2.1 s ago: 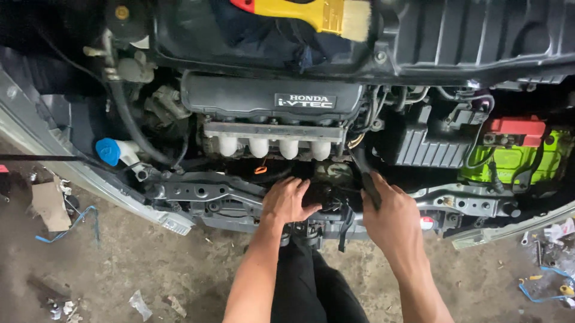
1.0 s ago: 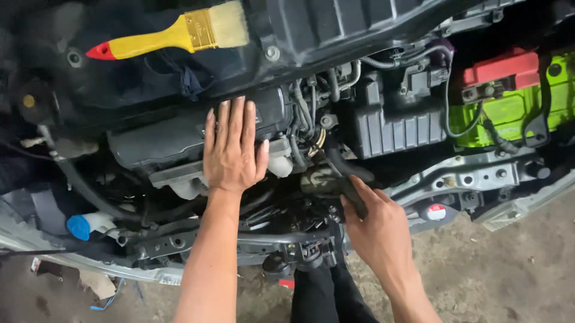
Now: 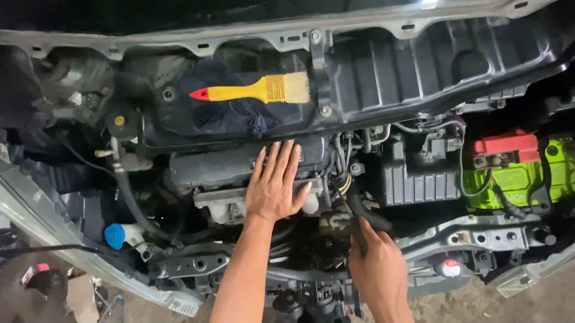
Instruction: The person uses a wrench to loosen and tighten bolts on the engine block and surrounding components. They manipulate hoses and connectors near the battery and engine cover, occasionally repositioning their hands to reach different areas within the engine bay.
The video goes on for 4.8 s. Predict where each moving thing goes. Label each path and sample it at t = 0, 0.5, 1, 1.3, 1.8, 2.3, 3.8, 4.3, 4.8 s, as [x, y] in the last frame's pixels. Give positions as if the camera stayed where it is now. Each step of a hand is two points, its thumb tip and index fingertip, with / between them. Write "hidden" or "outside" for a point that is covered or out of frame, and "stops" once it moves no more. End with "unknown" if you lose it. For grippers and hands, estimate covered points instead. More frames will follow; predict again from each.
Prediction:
black-handled screwdriver: [353, 223] [352, 205] [359, 216] [355, 209] [357, 216] [355, 222] [349, 222] [358, 235] [357, 224]
right hand: [354, 244]/[363, 219] [362, 226]/[362, 208] [363, 234]/[363, 211] [363, 236]/[364, 208] [360, 234]/[362, 211] [357, 238]/[362, 217] [348, 231]/[342, 227] [359, 244]/[360, 237] [363, 241]/[362, 226]

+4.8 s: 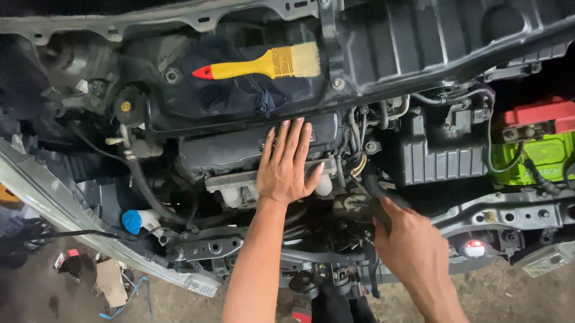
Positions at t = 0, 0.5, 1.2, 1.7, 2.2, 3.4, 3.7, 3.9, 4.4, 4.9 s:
black-handled screwdriver: [374, 203] [403, 186] [365, 182] [361, 189] [383, 190] [326, 188] [322, 179] [317, 184] [304, 197] [284, 208]
left hand: [321, 164]/[308, 125] [322, 163]/[310, 124] [322, 164]/[310, 124] [323, 165]/[310, 125] [322, 164]/[309, 125] [307, 164]/[303, 131] [278, 206]/[274, 179] [243, 235]/[243, 213] [241, 188]/[212, 155] [243, 185]/[222, 152]
right hand: [381, 220]/[379, 205] [400, 198]/[396, 186] [361, 195]/[369, 182] [358, 204]/[364, 186] [391, 202]/[399, 209] [333, 205]/[344, 211] [321, 201]/[338, 186] [336, 190]/[341, 183] [308, 205]/[323, 205] [283, 236]/[296, 203]

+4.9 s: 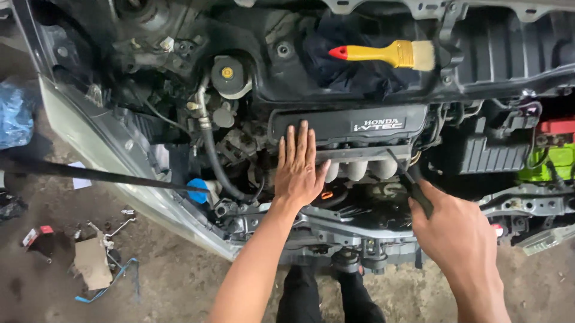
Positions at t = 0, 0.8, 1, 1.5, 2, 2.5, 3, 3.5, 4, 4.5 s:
black-handled screwdriver: [408, 180] [373, 201] [344, 195] [269, 195] [233, 178] [213, 137] [198, 119] [196, 121] [191, 131] [189, 127]
left hand: [328, 162]/[311, 130] [321, 178]/[311, 146] [302, 198]/[300, 181] [164, 176]/[163, 166] [160, 138]/[155, 117] [179, 135]/[174, 103] [165, 134]/[171, 105] [163, 135]/[157, 137] [171, 137]/[163, 144] [166, 137]/[153, 149]
right hand: [416, 202]/[413, 178] [377, 221]/[379, 197] [348, 215]/[350, 191] [269, 213]/[281, 202] [231, 194]/[243, 182] [214, 150]/[226, 137] [199, 130]/[205, 116] [196, 132]/[203, 116] [200, 140]/[196, 124] [199, 139]/[194, 124]

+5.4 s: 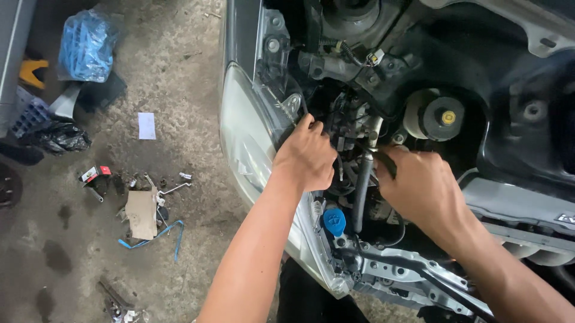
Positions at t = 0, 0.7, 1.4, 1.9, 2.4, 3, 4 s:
black-handled screwdriver: [377, 155] [366, 152] [426, 161] [430, 156] [404, 142] [408, 151] [399, 147]
left hand: [328, 165]/[314, 165] [325, 163]/[318, 163] [331, 164]/[319, 164] [336, 165]/[340, 124] [334, 161]/[319, 155] [335, 161]/[337, 123] [336, 160]/[326, 146]
right hand: [375, 169]/[386, 168] [379, 177]/[380, 165] [436, 179]/[442, 153] [441, 177]/[445, 152] [412, 162]/[413, 135] [417, 166]/[419, 148] [411, 174]/[416, 142]

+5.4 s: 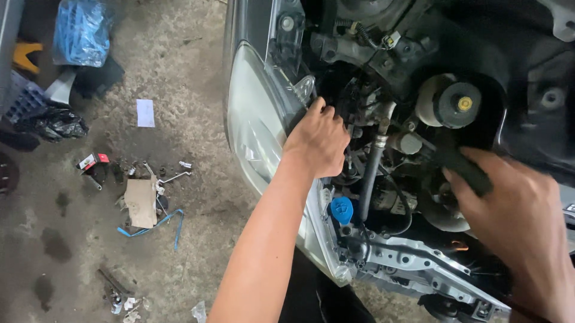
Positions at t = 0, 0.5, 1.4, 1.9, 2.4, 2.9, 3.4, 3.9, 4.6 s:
black-handled screwdriver: [438, 154] [435, 214] [402, 201] [390, 188] [398, 186] [395, 193] [391, 200] [464, 235] [435, 292]
left hand: [344, 149]/[333, 144] [344, 148]/[331, 148] [348, 194]/[344, 182] [347, 193]/[347, 182] [348, 192]/[346, 183] [350, 194]/[347, 180] [350, 197]/[346, 182] [350, 196]/[344, 183] [349, 197]/[346, 193]
right hand: [454, 174]/[459, 158] [458, 243]/[462, 211] [417, 223]/[410, 196] [402, 209]/[397, 190] [406, 213]/[403, 182] [404, 227]/[402, 193] [398, 219]/[397, 201] [475, 256]/[480, 236] [442, 314]/[453, 301]

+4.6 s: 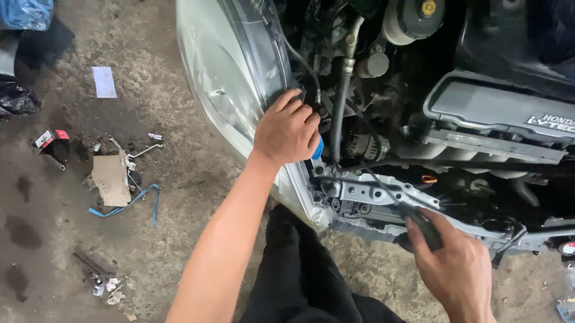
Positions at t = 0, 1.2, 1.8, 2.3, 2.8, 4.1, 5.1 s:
black-handled screwdriver: [402, 208] [403, 180] [398, 166] [410, 165] [396, 165] [405, 168] [413, 183]
left hand: [315, 123]/[313, 121] [382, 182]/[366, 161] [405, 169]/[390, 180] [387, 150]/[381, 155] [393, 150]/[384, 157] [387, 149]/[386, 125] [404, 178]/[413, 160]
right hand: [409, 226]/[420, 215] [402, 184]/[403, 180] [403, 166]/[396, 168] [412, 167]/[394, 168] [401, 168]/[387, 179] [406, 175]/[403, 170] [417, 195]/[409, 185]

